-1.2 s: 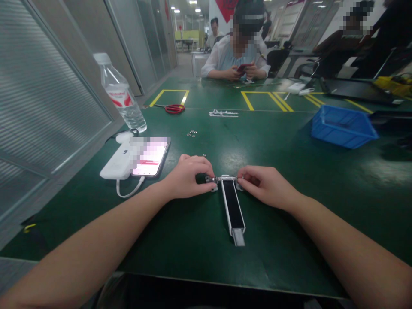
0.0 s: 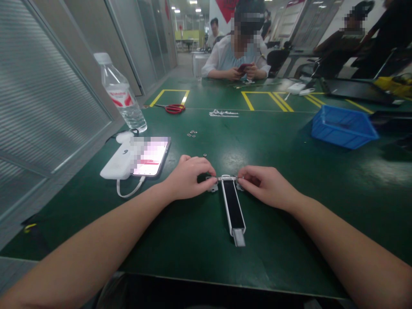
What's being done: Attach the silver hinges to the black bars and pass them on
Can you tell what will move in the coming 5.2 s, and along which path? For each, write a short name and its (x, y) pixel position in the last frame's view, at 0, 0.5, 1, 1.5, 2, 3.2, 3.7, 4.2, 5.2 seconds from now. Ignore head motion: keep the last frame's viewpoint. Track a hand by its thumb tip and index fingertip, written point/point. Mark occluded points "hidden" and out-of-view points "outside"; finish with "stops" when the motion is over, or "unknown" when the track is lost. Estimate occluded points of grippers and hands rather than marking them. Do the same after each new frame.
left hand: (214, 180)/(214, 180) (214, 180)/(213, 180) (216, 180)/(215, 178) (216, 188)/(219, 181) (218, 185)/(219, 180) (202, 166)/(210, 151) (201, 165)/(209, 159) (224, 178)/(227, 164) (222, 180)/(227, 174)
right hand: (239, 182)/(238, 183) (239, 182)/(238, 183) (239, 181)/(238, 183) (240, 182)/(238, 184) (239, 182)/(238, 183) (245, 174)/(242, 176) (240, 179)/(236, 180) (241, 179)/(234, 173) (242, 178)/(238, 176)

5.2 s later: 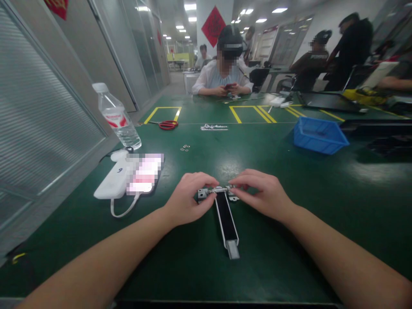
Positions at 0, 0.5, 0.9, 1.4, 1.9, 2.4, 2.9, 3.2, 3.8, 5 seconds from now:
left hand: (214, 194)/(218, 188) (206, 194)/(209, 192) stops

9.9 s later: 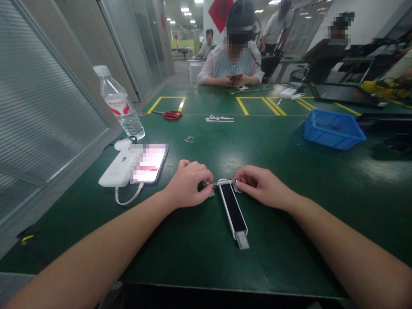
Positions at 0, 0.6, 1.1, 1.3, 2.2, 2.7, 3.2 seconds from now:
left hand: (211, 186)/(210, 185) (211, 187)/(210, 186) (213, 185)/(210, 185) (213, 185)/(210, 185) (214, 186)/(215, 185) (207, 174)/(211, 176) (204, 168)/(208, 172)
right hand: (236, 184)/(237, 185) (236, 185)/(231, 179) (232, 185)/(227, 183) (233, 185)/(228, 183) (234, 183)/(230, 184) (228, 196)/(239, 191) (229, 204)/(236, 198)

